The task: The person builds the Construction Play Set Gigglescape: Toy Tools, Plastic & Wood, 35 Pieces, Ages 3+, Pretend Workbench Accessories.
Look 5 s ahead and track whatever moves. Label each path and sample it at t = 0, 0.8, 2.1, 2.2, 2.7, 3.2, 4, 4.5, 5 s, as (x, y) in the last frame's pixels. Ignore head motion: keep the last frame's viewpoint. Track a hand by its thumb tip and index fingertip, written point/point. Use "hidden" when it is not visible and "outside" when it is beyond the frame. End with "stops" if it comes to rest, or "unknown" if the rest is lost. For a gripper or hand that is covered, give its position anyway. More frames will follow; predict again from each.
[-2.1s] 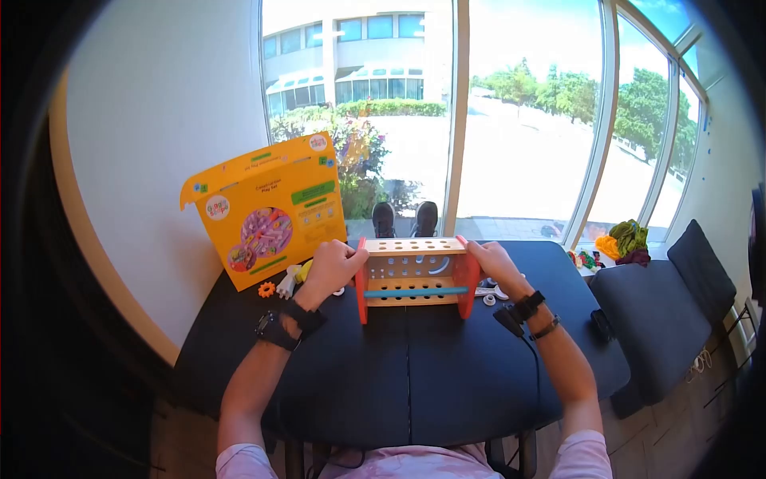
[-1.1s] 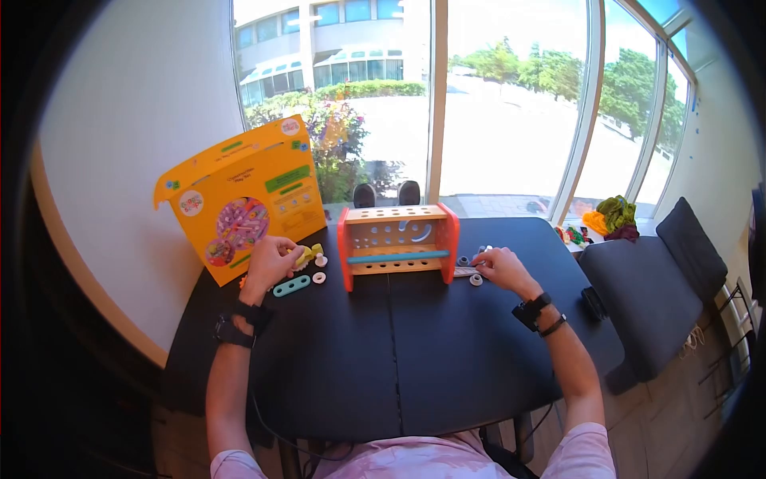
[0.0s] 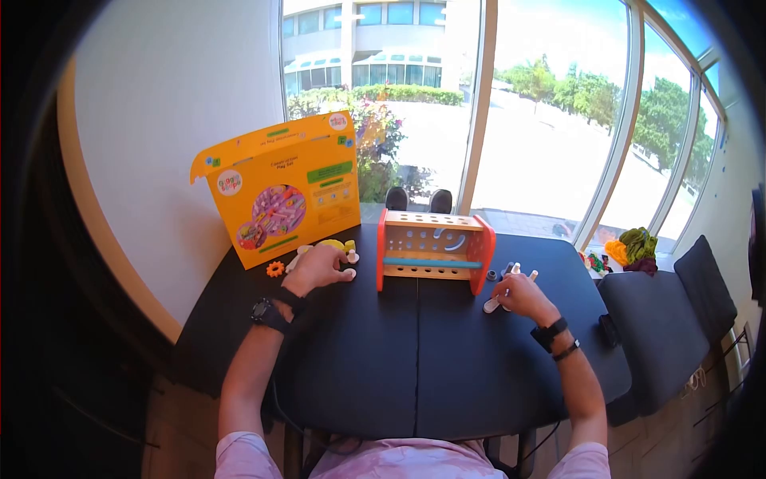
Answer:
wooden toy wrench: (494, 302) (514, 270) (418, 275) (417, 281) (414, 295) (413, 297) (404, 275) stops
white toy nut: (349, 273) (356, 246) (404, 249) (407, 251) (406, 269) (409, 279) hidden hidden hidden
left hand: (350, 277)/(344, 265) (358, 258)/(360, 239) (406, 267)/(404, 259) (404, 264)/(403, 263) (380, 230)/(378, 242) (381, 229)/(389, 225) (353, 253)/(349, 244) (352, 272)/(353, 261) (371, 258)/(374, 250)
right hand: (500, 300)/(496, 297) (519, 277)/(525, 277) (421, 292)/(414, 276) (421, 294)/(409, 281) (418, 304)/(406, 299) (415, 305)/(412, 299) (406, 275)/(403, 273) stops

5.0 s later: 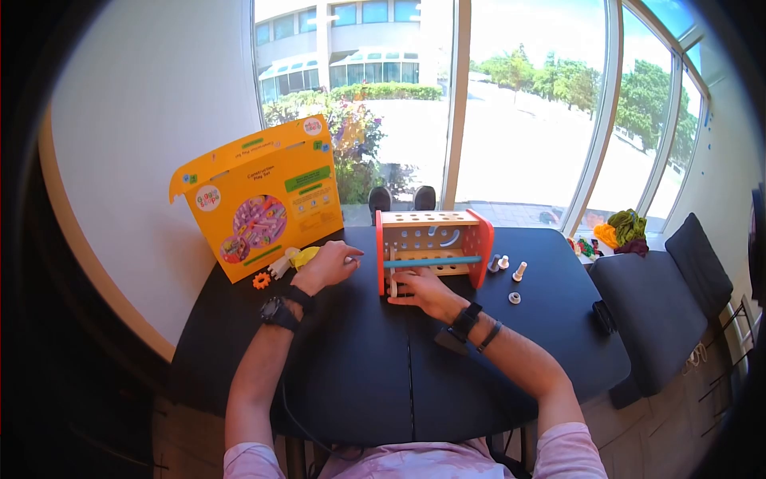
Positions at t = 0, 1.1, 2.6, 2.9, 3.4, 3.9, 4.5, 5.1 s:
white toy bolt: (351, 259) (362, 248) (373, 253) (374, 250) hidden hidden hidden (371, 253)
left hand: (357, 262)/(359, 254) (368, 245)/(369, 246) (367, 247)/(369, 250) (375, 251)/(377, 251) (370, 254)/(377, 248) (373, 251)/(375, 253) (372, 252)/(375, 253) (364, 244)/(366, 244)

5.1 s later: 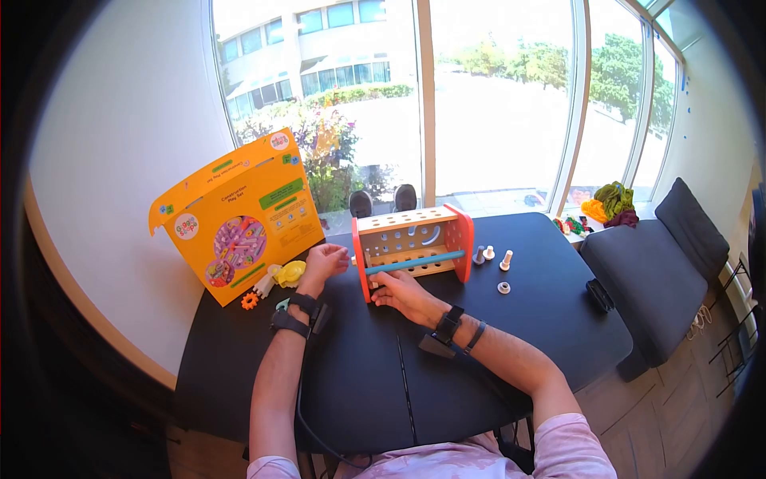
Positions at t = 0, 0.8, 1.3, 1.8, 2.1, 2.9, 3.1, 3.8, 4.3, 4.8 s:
wooden toy toolbox with red ends: (412, 247) (412, 247) (412, 247) (412, 247) (412, 247) (400, 255) (395, 260) stops
wooden toy wrench: (371, 271) (371, 271) (370, 271) (371, 276) (385, 297) (462, 282) (455, 287) (384, 297) (383, 310) (385, 310)
gray toy nut: hidden hidden hidden hidden hidden hidden (462, 261) (462, 261) (470, 272) (478, 281)
left hand: (345, 252)/(347, 251) (350, 256)/(350, 254) (355, 255)/(357, 259) (355, 259)/(357, 258) (348, 251)/(348, 247) (352, 267)/(348, 238) (352, 273)/(345, 241) (383, 317)/(380, 297) (377, 325)/(373, 308) (379, 326)/(376, 307)
right hand: (373, 276)/(368, 283) (372, 278)/(368, 284) (371, 277)/(368, 283) (372, 277)/(368, 284) (393, 300)/(380, 296) (500, 281)/(483, 288) (494, 288)/(474, 295) (479, 274)/(476, 272) (464, 272)/(465, 262) (480, 285)/(476, 278)

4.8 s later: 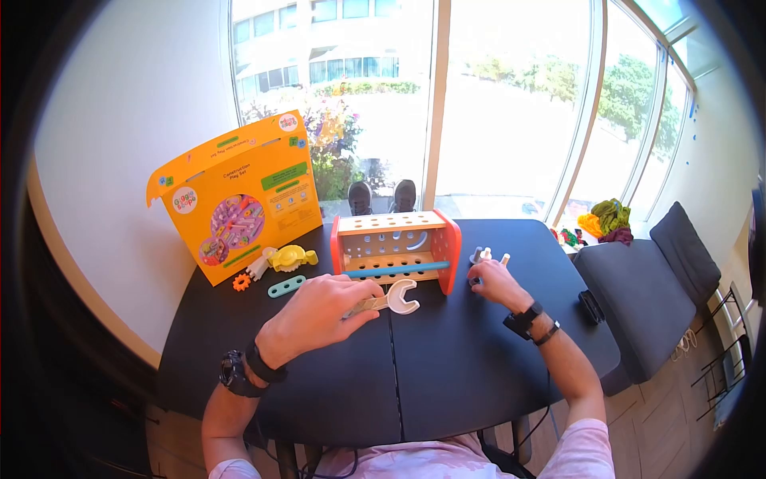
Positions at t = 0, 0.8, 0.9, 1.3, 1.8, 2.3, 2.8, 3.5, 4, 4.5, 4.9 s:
wooden toy wrench: (384, 301) (387, 297) (389, 296) (394, 290) (391, 275) (390, 276) (390, 278) (400, 297) (406, 280) (415, 264) (412, 261)
gray toy nut: (475, 281) (488, 272) (483, 274) (424, 285) (427, 262) (416, 271) (413, 271) (414, 267) (408, 248) stops
left hand: (376, 316)/(375, 297) (375, 309)/(378, 295) (376, 307)/(379, 292) (380, 304)/(386, 287) (375, 293)/(380, 274) (375, 290)/(382, 271) (377, 296)/(382, 274) (398, 307)/(412, 299) (402, 278)/(418, 277) (410, 264)/(423, 264) (407, 257)/(419, 258)
right hand: (475, 285)/(472, 278) (481, 283)/(479, 275) (473, 283)/(470, 272) (431, 294)/(425, 276) (434, 272)/(433, 255) (431, 275)/(423, 261) (435, 273)/(424, 258) (430, 268)/(424, 260) (443, 234)/(439, 232) (446, 232)/(442, 221) (454, 232)/(450, 216)

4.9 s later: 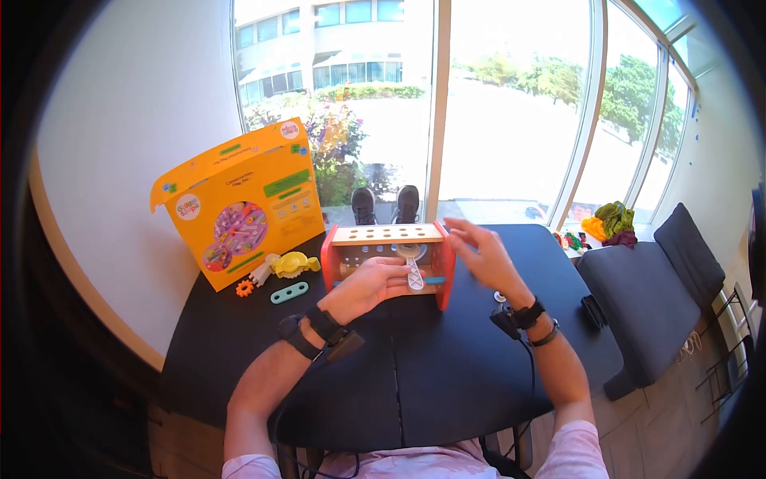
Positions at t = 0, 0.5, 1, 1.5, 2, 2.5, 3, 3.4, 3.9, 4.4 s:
gray toy bolt: hidden hidden (450, 225) (406, 220) (402, 225) stops
left hand: (408, 264)/(420, 265) (403, 263)/(413, 264) (402, 260)/(411, 263) (401, 262)/(411, 263) (401, 259)/(411, 261) (401, 256)/(411, 256) stops
right hand: (455, 239)/(451, 223) (473, 264)/(469, 266) (457, 231)/(453, 229) (399, 211)/(407, 204) (399, 216)/(405, 211) (401, 223)/(405, 218) (403, 220)/(402, 217) (399, 223)/(408, 217) (388, 219)/(407, 224) (388, 219)/(409, 221)

